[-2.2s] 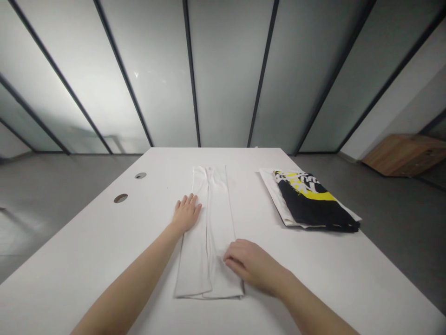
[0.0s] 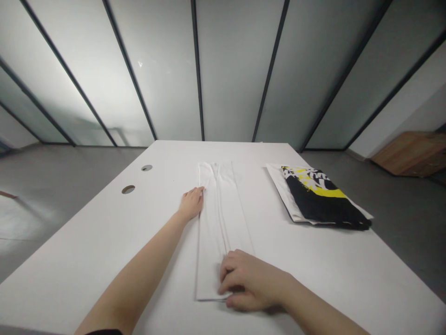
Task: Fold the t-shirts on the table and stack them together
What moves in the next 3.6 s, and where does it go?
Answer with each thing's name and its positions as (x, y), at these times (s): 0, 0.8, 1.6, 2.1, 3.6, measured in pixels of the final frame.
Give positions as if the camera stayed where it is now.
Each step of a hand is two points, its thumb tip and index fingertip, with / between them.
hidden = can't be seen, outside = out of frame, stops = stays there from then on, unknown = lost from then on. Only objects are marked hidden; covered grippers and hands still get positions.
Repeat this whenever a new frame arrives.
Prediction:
white t-shirt: (222, 220) (220, 221) (215, 230) (215, 237) (222, 255)
left hand: (200, 196)/(205, 190) (200, 201)/(208, 191) (199, 198)/(203, 190) (209, 199)/(210, 193) (220, 227)/(217, 229)
right hand: (228, 312)/(222, 302) (220, 290)/(206, 259) (209, 208)/(205, 198) (219, 202)/(211, 201) (232, 227)/(227, 228)

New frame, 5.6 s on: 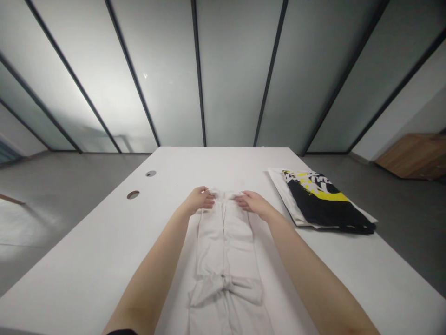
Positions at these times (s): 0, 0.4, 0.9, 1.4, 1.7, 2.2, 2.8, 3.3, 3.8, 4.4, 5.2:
white t-shirt: (226, 253) (229, 242) (230, 247) (231, 250) (230, 250) (230, 250) (230, 244) (226, 231) (226, 215) (226, 220) (225, 213)
left hand: (213, 191)/(211, 194) (206, 174)/(206, 182) (209, 199)/(202, 198) (215, 212)/(211, 202) (213, 208)/(204, 200) (213, 206)/(207, 195) (216, 210)/(212, 194) (212, 209)/(216, 200) (212, 199)/(210, 192) (213, 210)/(214, 203) (211, 209)/(213, 204)
right hand: (240, 196)/(235, 195) (246, 182)/(238, 185) (240, 201)/(245, 204) (244, 220)/(246, 214) (237, 216)/(248, 219) (239, 214)/(240, 212) (237, 213)/(236, 211) (236, 211)/(237, 214) (239, 199)/(237, 199) (236, 210)/(232, 208) (238, 212)/(237, 212)

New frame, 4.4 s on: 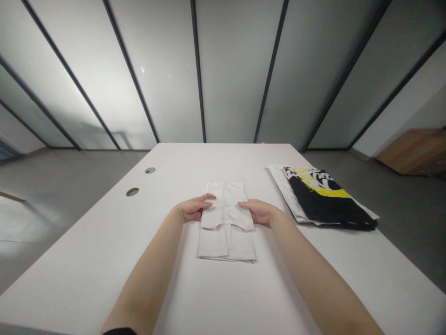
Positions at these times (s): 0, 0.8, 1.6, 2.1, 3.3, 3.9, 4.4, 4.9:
white t-shirt: (226, 217) (225, 210) (226, 201) (227, 196) (228, 200) (228, 199) (228, 201) (229, 218)
left hand: (214, 206)/(215, 199) (212, 206)/(213, 200) (216, 204)/(214, 198) (216, 200)/(214, 190) (215, 206)/(214, 193) (213, 203)/(214, 193) (208, 202)/(213, 194) (222, 203)/(220, 203)
right hand: (236, 206)/(232, 205) (238, 209)/(237, 208) (237, 207)/(239, 206) (238, 203)/(234, 199) (241, 211)/(237, 205) (241, 209)/(244, 204) (244, 205)/(249, 190) (233, 205)/(231, 207)

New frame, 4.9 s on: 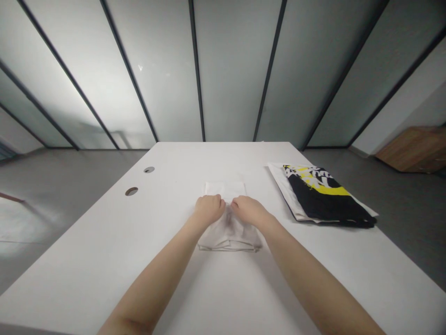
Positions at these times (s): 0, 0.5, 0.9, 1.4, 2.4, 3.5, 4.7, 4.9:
white t-shirt: (229, 217) (229, 249) (228, 248) (227, 244) (226, 233) (228, 216) (232, 201) (230, 204)
left hand: (221, 202)/(219, 202) (224, 206)/(224, 204) (220, 202)/(216, 193) (212, 204)/(209, 202) (212, 192)/(205, 195) (217, 201)/(214, 200) (229, 211)/(226, 214) (220, 198)/(219, 191)
right hand: (232, 204)/(230, 206) (230, 207)/(227, 208) (231, 204)/(233, 194) (237, 201)/(238, 200) (239, 197)/(242, 198) (239, 200)/(236, 195) (247, 192)/(246, 191) (247, 192)/(245, 193)

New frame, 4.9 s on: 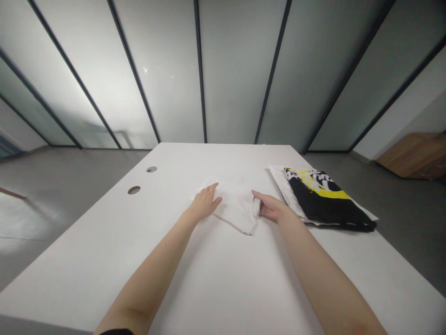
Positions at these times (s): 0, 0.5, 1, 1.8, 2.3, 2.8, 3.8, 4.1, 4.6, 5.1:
white t-shirt: (231, 205) (233, 218) (234, 222) (264, 165) (318, 188) (324, 195) stops
left hand: (222, 199)/(221, 192) (225, 201)/(223, 195) (233, 215)/(228, 201) (241, 235)/(238, 225) (225, 205)/(220, 196) (224, 205)/(219, 195) (215, 200)/(213, 189) stops
right hand: (248, 194)/(247, 194) (245, 200)/(245, 205) (237, 204)/(237, 204) (281, 155)/(271, 154) (340, 195)/(329, 184) (327, 209)/(330, 209) (236, 202)/(236, 193) stops

